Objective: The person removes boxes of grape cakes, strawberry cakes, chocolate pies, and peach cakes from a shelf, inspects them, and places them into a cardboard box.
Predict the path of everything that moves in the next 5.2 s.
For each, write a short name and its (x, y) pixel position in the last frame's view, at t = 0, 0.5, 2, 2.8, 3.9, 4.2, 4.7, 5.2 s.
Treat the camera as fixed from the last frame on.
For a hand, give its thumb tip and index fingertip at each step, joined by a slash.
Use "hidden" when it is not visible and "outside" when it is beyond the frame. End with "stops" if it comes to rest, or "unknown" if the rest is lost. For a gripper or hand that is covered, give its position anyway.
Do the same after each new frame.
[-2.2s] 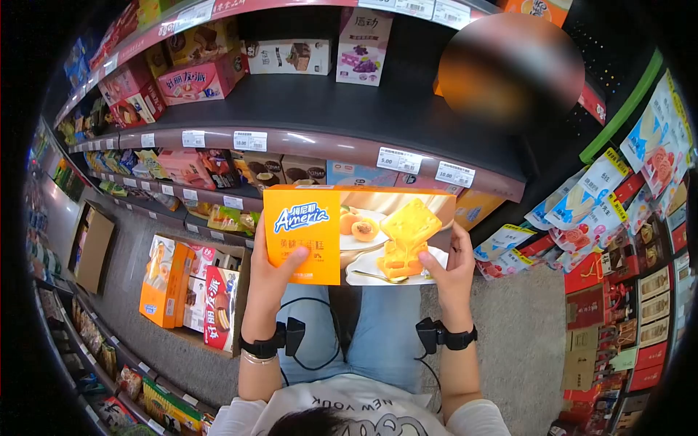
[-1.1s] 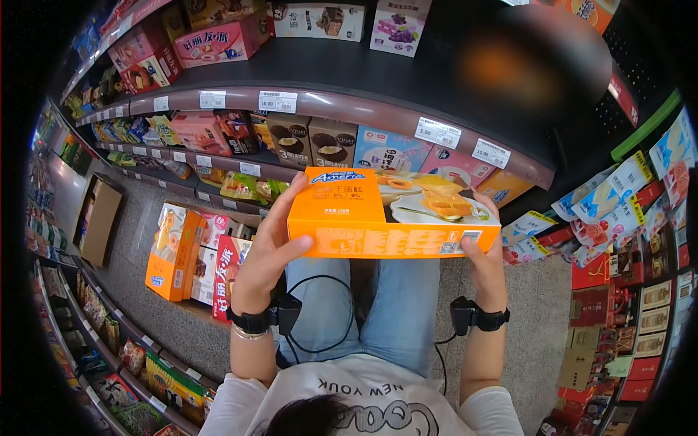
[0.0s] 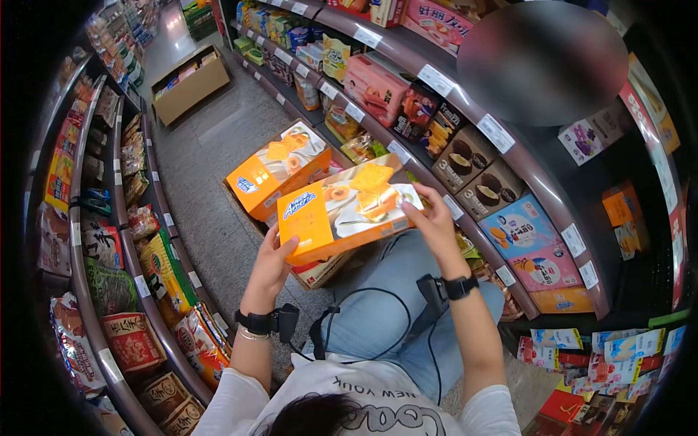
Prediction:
orange peach cake box: (348, 209) (309, 202) (317, 201) (337, 181) stops
pink strawberry pie box: (438, 22) (438, 22) (438, 22) (438, 22) (438, 22) (438, 22) (438, 22) (449, 34)
left hand: (298, 237)/(292, 219) (291, 236)/(275, 223) (284, 227)/(278, 216) (305, 212)/(304, 198) (475, 74)/(457, 64) (465, 40)/(452, 27) (471, 35)/(458, 14) (473, 36)/(464, 19)
right hand: (405, 205)/(411, 185) (340, 202)/(354, 164) (353, 184)/(366, 168) (382, 190)/(384, 185) (513, 131)/(518, 113) (493, 86)/(505, 70) (492, 67)/(508, 59) (481, 54)/(507, 51)

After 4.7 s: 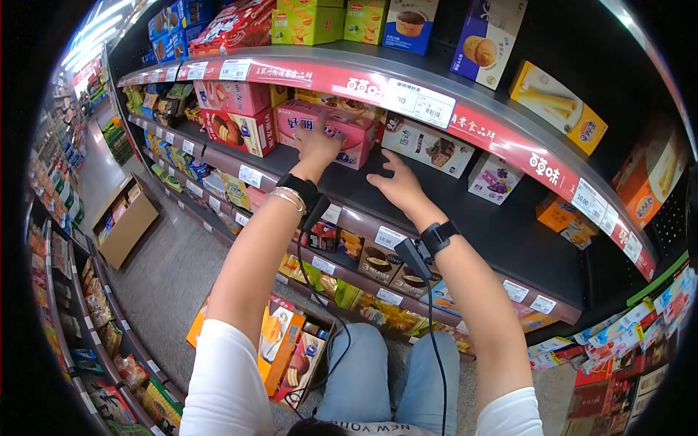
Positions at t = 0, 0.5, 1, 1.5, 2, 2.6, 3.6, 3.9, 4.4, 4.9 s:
pink strawberry pie box: (326, 131) (325, 133) (329, 142) (367, 173) (367, 275) (342, 362) (349, 346) (348, 347) (325, 352) (302, 342)
left hand: (342, 137)/(324, 116) (344, 139)/(331, 121) (325, 150)/(309, 128) (321, 169)/(299, 149) (312, 271)/(311, 255) (287, 359)/(285, 343) (271, 356)/(287, 336) (298, 365)/(295, 340) (263, 362)/(267, 341) (258, 387)/(255, 373)
right hand: (369, 177)/(386, 150) (356, 161)/(385, 135) (355, 153)/(368, 135) (418, 176)/(426, 163) (444, 256)/(435, 243) (393, 368)/(399, 327) (405, 346)/(403, 317) (404, 337)/(398, 331) (383, 336)/(374, 318) (336, 331)/(333, 297)

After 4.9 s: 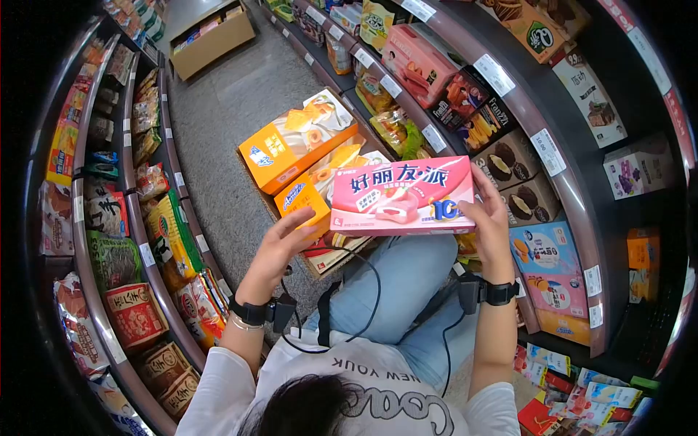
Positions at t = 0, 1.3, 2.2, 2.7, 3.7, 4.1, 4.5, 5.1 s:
pink strawberry pie box: (401, 197) (372, 240) (359, 228) (370, 225) stops
left hand: (310, 229)/(313, 212) (220, 242)/(225, 219) (304, 235)/(302, 219) (287, 230)/(271, 212) (273, 209)/(270, 223) (270, 209)/(266, 220) (268, 212)/(266, 219) (278, 207)/(275, 215)
right hand: (461, 203)/(471, 165) (420, 218)/(420, 194) (397, 202)/(406, 188) (423, 191)/(428, 183) (409, 185)/(413, 180) (410, 184)/(410, 183) (411, 192)/(413, 189) (415, 186)/(417, 185)

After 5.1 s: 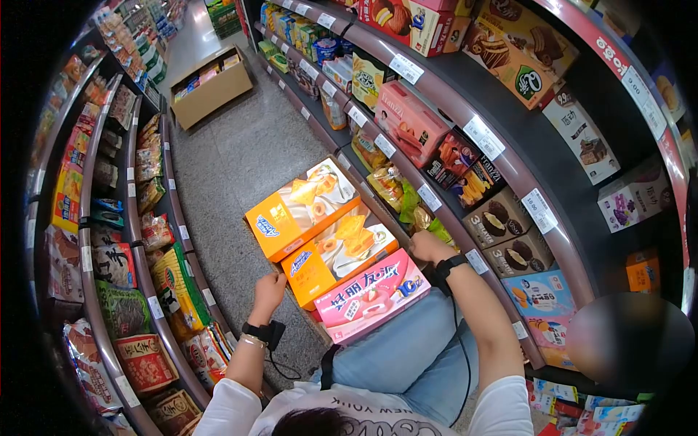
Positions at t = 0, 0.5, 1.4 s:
open cardboard box of snacks: (338, 256) (351, 247) (347, 247)
left hand: (282, 274)/(280, 281) (293, 265)/(289, 273) (306, 284)/(296, 286)
right hand: (413, 248)/(415, 246) (422, 245)/(426, 246) (439, 253)/(439, 253)

